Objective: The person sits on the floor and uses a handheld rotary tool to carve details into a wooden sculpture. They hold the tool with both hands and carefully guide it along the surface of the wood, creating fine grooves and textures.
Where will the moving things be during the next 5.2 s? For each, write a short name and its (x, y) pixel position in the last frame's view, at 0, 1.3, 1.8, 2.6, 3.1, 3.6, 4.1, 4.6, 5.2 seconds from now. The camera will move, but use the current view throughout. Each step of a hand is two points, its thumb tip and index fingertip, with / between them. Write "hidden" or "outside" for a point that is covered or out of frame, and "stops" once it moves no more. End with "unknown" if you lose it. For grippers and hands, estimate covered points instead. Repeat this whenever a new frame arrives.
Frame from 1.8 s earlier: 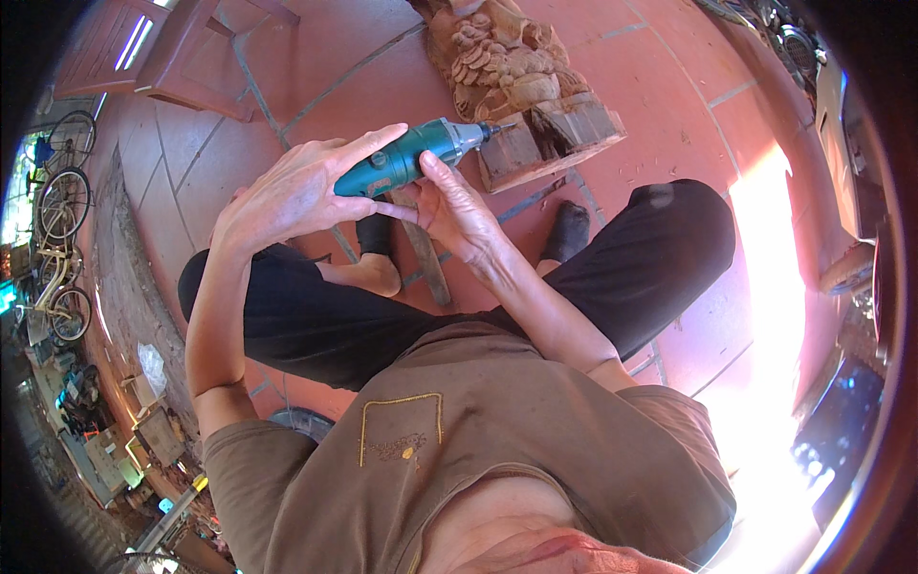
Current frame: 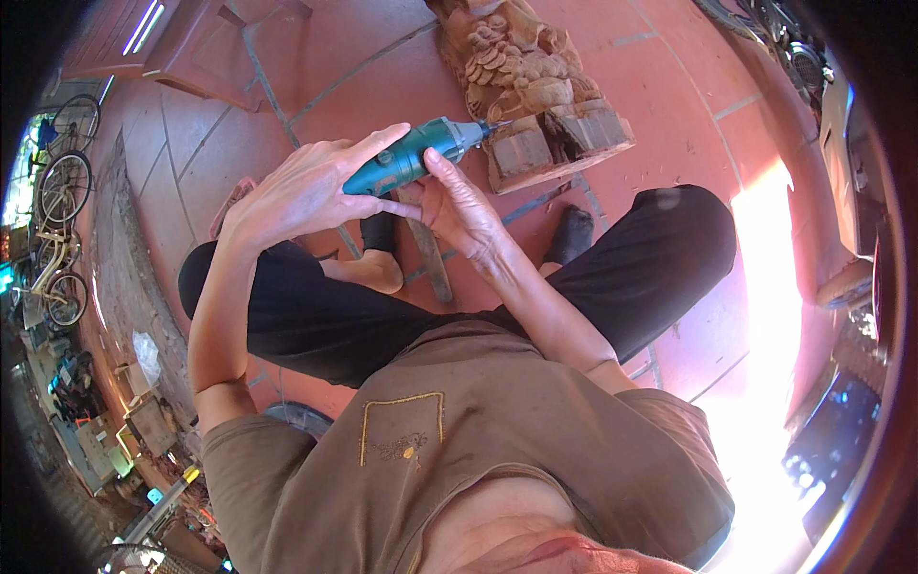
teal handheld rotary tool: (412, 155) (429, 131) (424, 138) stops
left hand: (367, 206)/(398, 127) (394, 177)/(418, 103) (396, 187)/(413, 112) (395, 183)/(412, 111) (398, 180)/(422, 105) (400, 187)/(414, 116) stops
right hand: (429, 150)/(403, 144) (453, 117)/(417, 117) (447, 124)/(412, 124) (447, 126)/(414, 124) (444, 126)/(411, 125) (442, 130)/(408, 131) (453, 122)/(416, 121) (448, 126)/(408, 129) (447, 124)/(420, 124)

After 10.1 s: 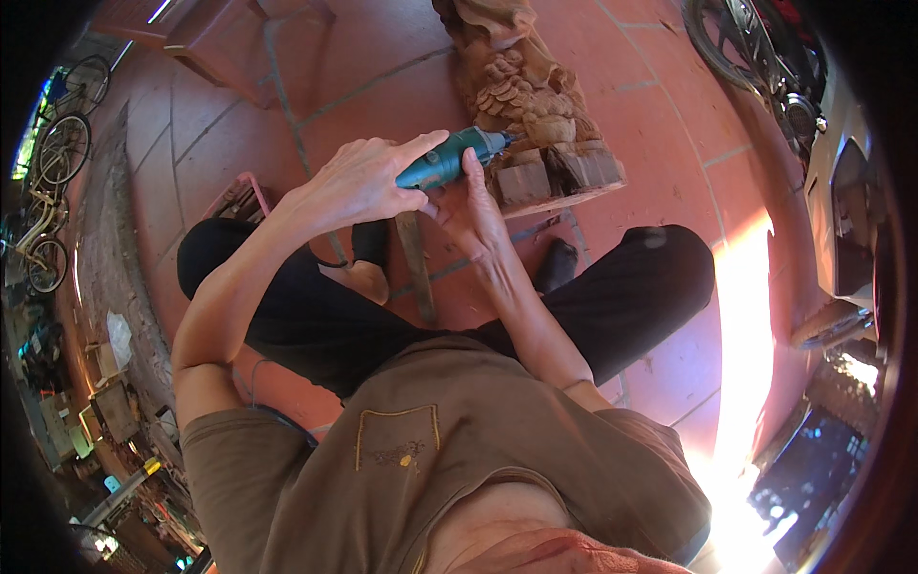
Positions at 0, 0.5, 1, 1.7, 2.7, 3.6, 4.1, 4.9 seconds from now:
left hand: (415, 200)/(438, 132) (408, 198)/(431, 131) (415, 197)/(432, 130) (414, 206)/(437, 138) (404, 207)/(427, 141) stops
right hand: (472, 146)/(431, 143) (465, 145)/(430, 143) (465, 142)/(433, 142) (466, 150)/(432, 151) (462, 152)/(420, 152) (457, 157)/(419, 155) (452, 157)/(419, 156) (460, 155)/(418, 153)

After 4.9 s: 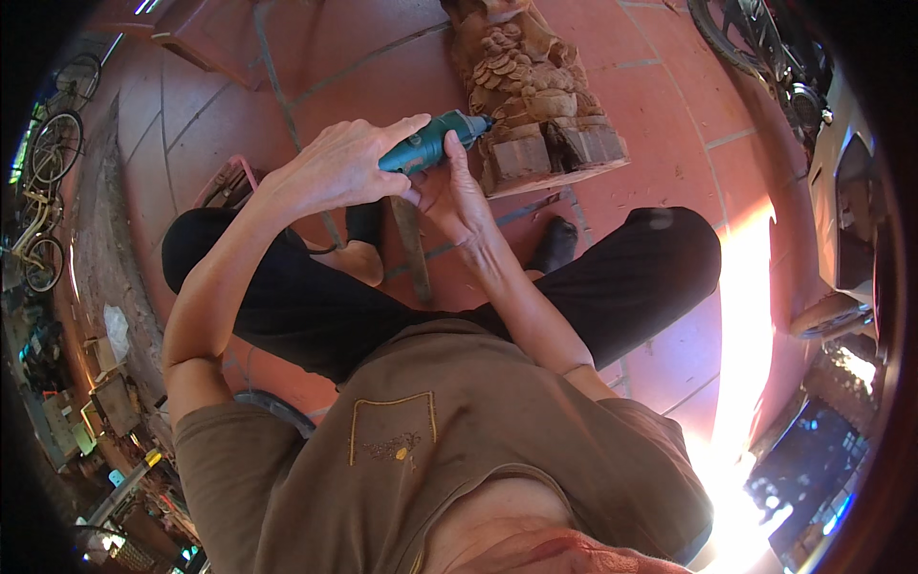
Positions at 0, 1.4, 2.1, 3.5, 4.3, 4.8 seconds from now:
left hand: (400, 187)/(419, 119) (396, 185)/(417, 118) (400, 177)/(418, 111) (380, 186)/(407, 129) stops

